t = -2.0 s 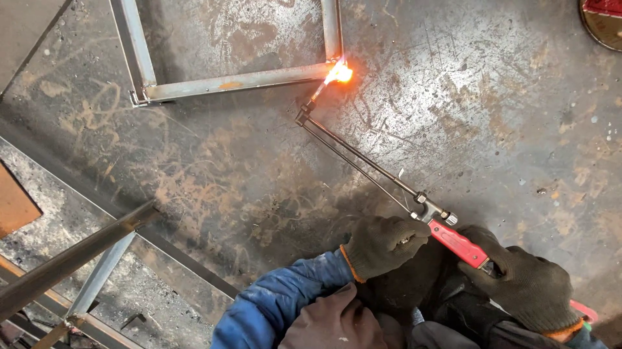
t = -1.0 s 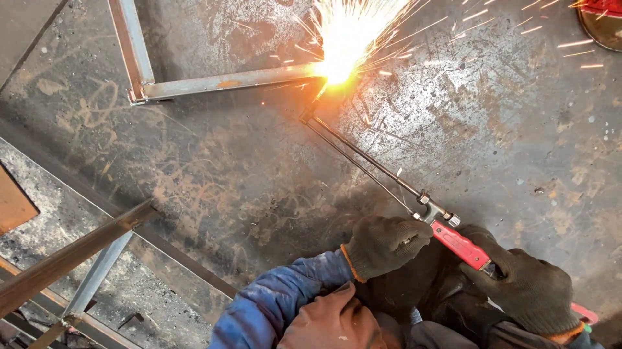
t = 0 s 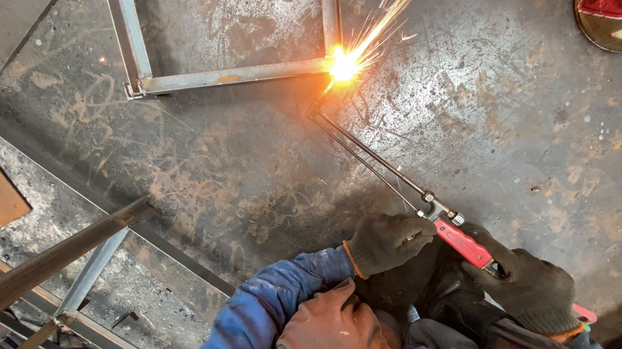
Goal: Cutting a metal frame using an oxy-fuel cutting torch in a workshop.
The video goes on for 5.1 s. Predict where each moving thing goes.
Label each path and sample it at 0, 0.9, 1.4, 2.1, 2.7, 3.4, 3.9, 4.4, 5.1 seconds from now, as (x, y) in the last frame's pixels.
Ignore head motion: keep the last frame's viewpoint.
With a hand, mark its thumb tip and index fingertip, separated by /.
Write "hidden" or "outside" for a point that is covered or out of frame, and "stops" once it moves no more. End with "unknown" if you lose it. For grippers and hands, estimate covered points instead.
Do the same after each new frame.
right hand: (461, 266)/(472, 229) (463, 268)/(477, 229) (458, 271)/(470, 232) (458, 268)/(468, 229) (460, 264)/(467, 227) (484, 260)/(491, 223) (524, 241)/(529, 208) (494, 266)/(500, 228) (465, 266)/(473, 227)

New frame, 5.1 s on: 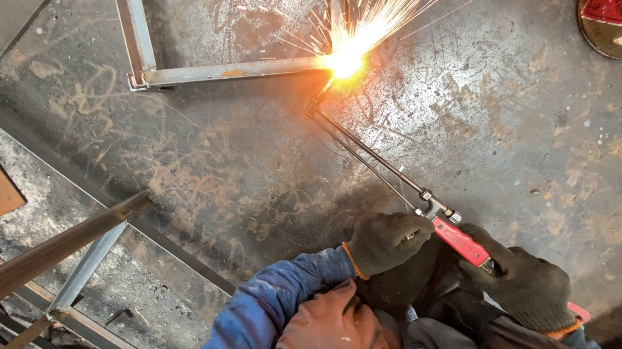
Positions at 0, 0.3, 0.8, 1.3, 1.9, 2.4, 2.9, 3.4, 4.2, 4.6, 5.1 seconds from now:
oxy-fuel cutting torch with red handle: (433, 206) (433, 206) (436, 207) (439, 209) (455, 215) (421, 165) (328, 140) (288, 141) (287, 144) stops
left hand: (428, 231)/(427, 226) (427, 231)/(428, 227) (429, 236)/(428, 229) (431, 236)/(431, 232) (445, 258)/(446, 246) (437, 210)/(402, 173) (356, 123)/(342, 109) (305, 113)/(287, 106) (297, 112)/(280, 107) (297, 114)/(280, 110) (296, 114)/(281, 117)
right hand: (459, 265)/(468, 228) (457, 264)/(468, 229) (462, 270)/(471, 228) (465, 271)/(477, 231) (484, 279)/(491, 237) (467, 218)/(462, 195) (373, 185)/(363, 200) (333, 178)/(322, 201) (332, 179)/(331, 201) (332, 182)/(325, 203) (335, 184)/(332, 202)

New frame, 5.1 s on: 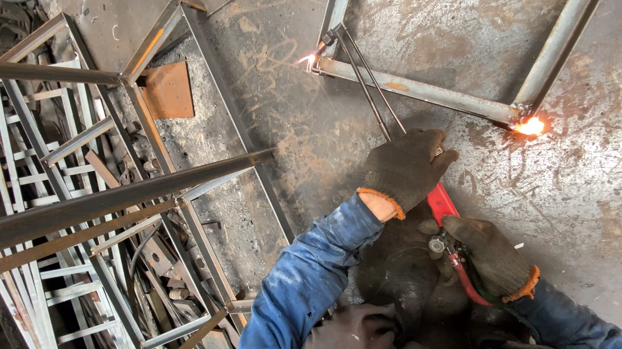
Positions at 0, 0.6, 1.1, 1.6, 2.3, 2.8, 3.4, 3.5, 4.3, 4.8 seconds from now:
left hand: (456, 154)/(438, 147) (455, 153)/(436, 149) (453, 155)/(434, 148) (449, 156)/(432, 146) (446, 157)/(429, 147) (448, 159)/(428, 150) (446, 161)/(426, 152) stops
right hand: (449, 223)/(434, 234) (446, 219)/(428, 233) (443, 221)/(424, 232) (442, 229)/(422, 231) (438, 219)/(421, 232) (438, 217)/(418, 232) (442, 225)/(420, 234) (442, 226)/(419, 234) (440, 224)/(432, 238) (445, 224)/(422, 235)

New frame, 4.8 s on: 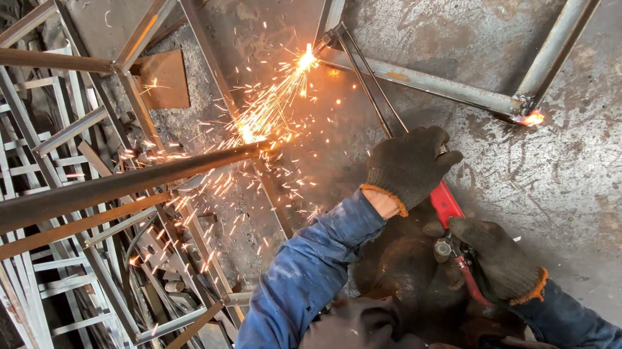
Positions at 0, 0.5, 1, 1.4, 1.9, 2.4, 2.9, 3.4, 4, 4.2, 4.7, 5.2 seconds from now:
oxy-fuel cutting torch with red handle: (431, 170) (431, 171) (432, 172) (431, 172) (431, 173) (431, 174) (431, 173) (433, 176) (413, 190) (400, 176) (405, 184) (444, 177)
left hand: (461, 158)/(440, 147) (461, 159)/(441, 147) (463, 161)/(440, 151) (463, 161)/(441, 152) (462, 163)/(441, 152) (463, 164)/(442, 153) (463, 163)/(443, 150) (464, 165)/(444, 154) (444, 178)/(426, 168) (430, 163)/(414, 154) (425, 177)/(426, 162) (474, 163)/(461, 146)
right hand: (456, 220)/(431, 231) (455, 222)/(431, 235) (456, 223)/(434, 239) (455, 224)/(432, 236) (456, 228)/(432, 236) (456, 226)/(436, 240) (457, 225)/(437, 239) (459, 227)/(437, 240) (447, 237)/(439, 255) (436, 235)/(439, 255) (440, 259)/(433, 240) (463, 230)/(441, 238)

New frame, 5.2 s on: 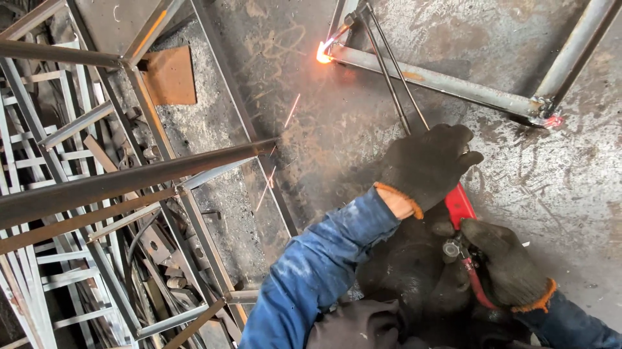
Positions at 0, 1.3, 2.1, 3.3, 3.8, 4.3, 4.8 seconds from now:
oxy-fuel cutting torch with red handle: (448, 172) (434, 166) stops
left hand: (478, 157)/(465, 141) (470, 154)/(449, 140) (474, 157)/(454, 137) (472, 159)/(452, 137) stops
right hand: (466, 225)/(444, 233) (455, 220)/(432, 231) (456, 240)/(446, 234) (456, 256)/(447, 224) (447, 224)/(443, 246) (448, 222)/(430, 236) (448, 224)/(431, 234)

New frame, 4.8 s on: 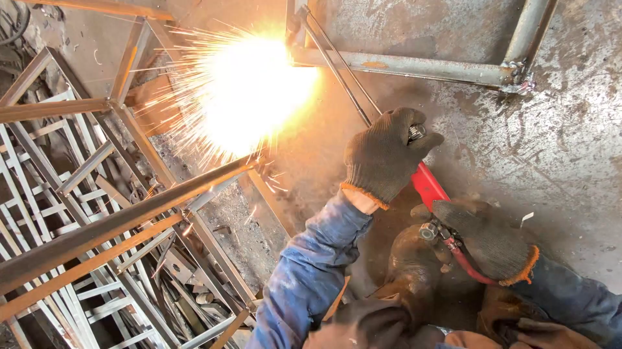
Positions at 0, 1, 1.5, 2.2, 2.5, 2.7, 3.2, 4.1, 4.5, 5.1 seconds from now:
left hand: (441, 141)/(420, 121) (443, 141)/(422, 121) (443, 142)/(421, 124) (444, 144)/(421, 126) (442, 145)/(420, 127) (443, 145)/(420, 127) (443, 146)/(420, 128) (441, 150)/(419, 132) (444, 152)/(423, 134) (447, 153)/(423, 137)
right hand: (437, 208)/(425, 219) (439, 211)/(440, 229) (443, 221)/(440, 232) (441, 211)/(452, 238) (442, 220)/(444, 236) (437, 211)/(438, 231) (440, 232)/(431, 220) (436, 220)/(422, 226) (444, 244)/(433, 227) (447, 229)/(450, 239)

